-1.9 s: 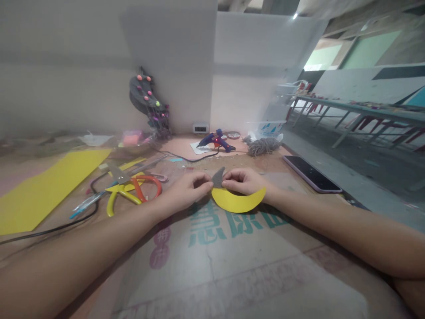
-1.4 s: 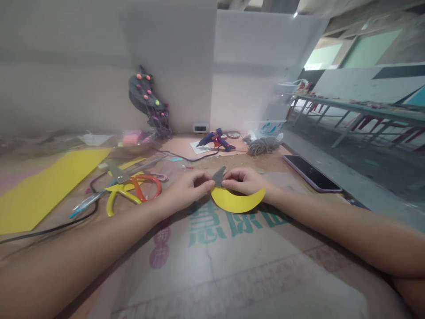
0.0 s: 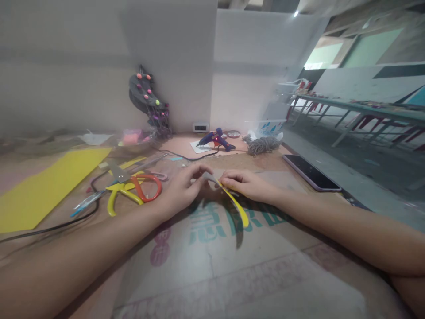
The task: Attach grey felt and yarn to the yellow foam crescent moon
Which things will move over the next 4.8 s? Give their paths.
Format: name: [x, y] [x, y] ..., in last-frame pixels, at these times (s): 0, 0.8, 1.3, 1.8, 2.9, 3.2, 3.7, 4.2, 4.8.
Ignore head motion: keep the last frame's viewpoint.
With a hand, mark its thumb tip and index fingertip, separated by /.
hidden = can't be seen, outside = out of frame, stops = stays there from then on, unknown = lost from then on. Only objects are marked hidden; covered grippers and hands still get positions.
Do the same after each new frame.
yellow foam crescent with grey yarn: [234, 203] [212, 200] [214, 209] [214, 209] [214, 209] [212, 203] [212, 210] [211, 213] [211, 216]
small pink-handled thread snips: [157, 176] [157, 176] [157, 176] [157, 176] [145, 146] [210, 150] [236, 182] [233, 175] [224, 182]
left hand: [203, 180]/[212, 175] [215, 178]/[208, 188] [215, 184]/[214, 192] [216, 188]/[218, 184] [216, 185]/[207, 192] [215, 177]/[205, 190] [214, 183]/[208, 192] [211, 179]/[207, 190] [213, 181]/[210, 189]
right hand: [220, 183]/[221, 190] [222, 182]/[224, 188] [227, 161]/[227, 166] [159, 170]/[161, 171] [161, 157]/[154, 159] [225, 154]/[214, 155] [224, 184]/[223, 187] [233, 175]/[223, 175] [229, 181]/[222, 177]

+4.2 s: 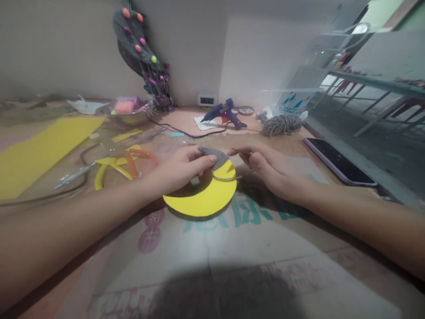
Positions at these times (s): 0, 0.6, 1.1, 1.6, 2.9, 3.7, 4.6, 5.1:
small pink-handled thread snips: [244, 156] [232, 165] stops
right hand: [246, 155]/[230, 156] [239, 164]/[229, 159] [239, 163]/[229, 158] [238, 164]/[228, 159] [239, 165]/[228, 159] [237, 165]/[226, 161] stops

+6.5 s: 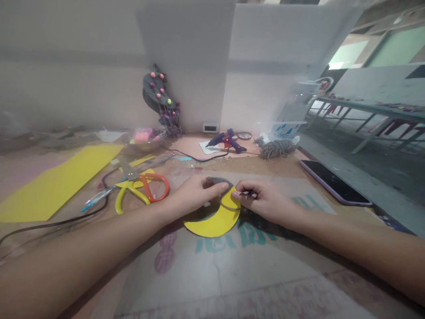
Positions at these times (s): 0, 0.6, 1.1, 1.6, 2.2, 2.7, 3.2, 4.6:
yellow foam crescent with grey yarn: [224, 220] [227, 211] [228, 212] [225, 215] [225, 221] [224, 223] [224, 230] [222, 229]
small pink-handled thread snips: [248, 193] [253, 187] [255, 188] [252, 189] [253, 189] [259, 189] [254, 190] [250, 182]
left hand: [227, 185]/[218, 197] [225, 183]/[218, 195] [213, 176]/[211, 186] [227, 188]/[221, 193] [228, 189]/[221, 201] [228, 189]/[222, 199] [231, 197]/[227, 203] [231, 197]/[227, 199]
right hand: [232, 196]/[237, 203] [236, 187]/[238, 195] [237, 187]/[240, 196] [234, 190]/[236, 197] [234, 190]/[236, 195] [236, 191]/[236, 196] [232, 194]/[235, 197] [252, 186]/[240, 179]

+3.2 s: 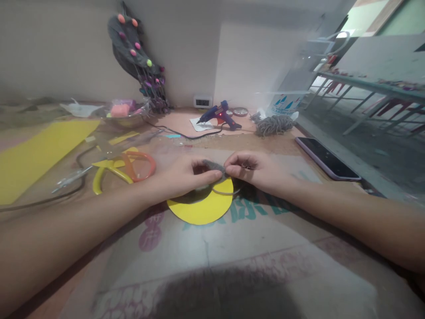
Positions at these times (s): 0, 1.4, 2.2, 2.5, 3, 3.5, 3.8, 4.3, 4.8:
small pink-handled thread snips: [247, 166] [243, 157] [234, 166] [234, 166] [236, 163] [234, 165] [235, 165] [236, 159] [245, 154]
right hand: [223, 170]/[226, 174] [245, 161]/[232, 155] [237, 169]/[232, 164] [238, 168]/[231, 163] [238, 166]/[232, 161] [238, 168]/[231, 163] [236, 168]/[229, 162] [238, 161]/[232, 159] [231, 155]/[232, 162]

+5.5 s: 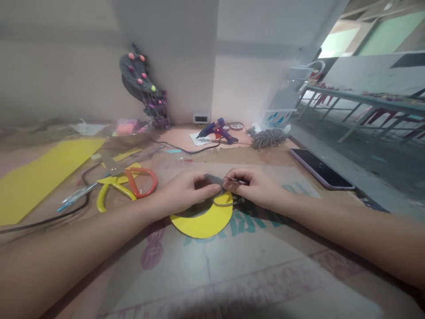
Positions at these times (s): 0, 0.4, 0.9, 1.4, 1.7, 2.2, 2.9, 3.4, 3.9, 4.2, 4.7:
small pink-handled thread snips: [238, 181] [238, 180] [238, 180] [236, 172] [233, 176] stops
right hand: [222, 186]/[226, 190] [223, 183]/[228, 191] [223, 186]/[227, 190] [239, 174]/[229, 166] [237, 178]/[230, 174] stops

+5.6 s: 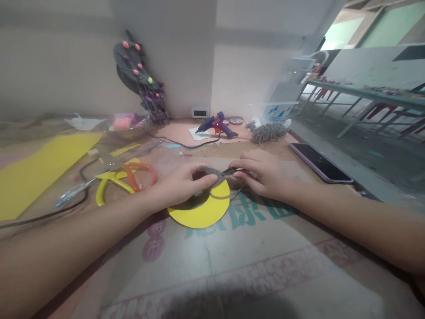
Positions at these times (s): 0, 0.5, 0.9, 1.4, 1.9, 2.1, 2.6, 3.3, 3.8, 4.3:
small pink-handled thread snips: [231, 171] [231, 172] [232, 169] [232, 172] [231, 172] [235, 166] [238, 177] [245, 167] [235, 173] [231, 174]
right hand: [236, 174]/[229, 169] [235, 173]/[229, 169] [237, 170]/[231, 167] [236, 175]/[228, 170] [235, 173]/[229, 171] [239, 169]/[232, 165] [222, 183]/[223, 187] [242, 174]/[229, 161] [236, 176]/[231, 173] [234, 177]/[229, 173]

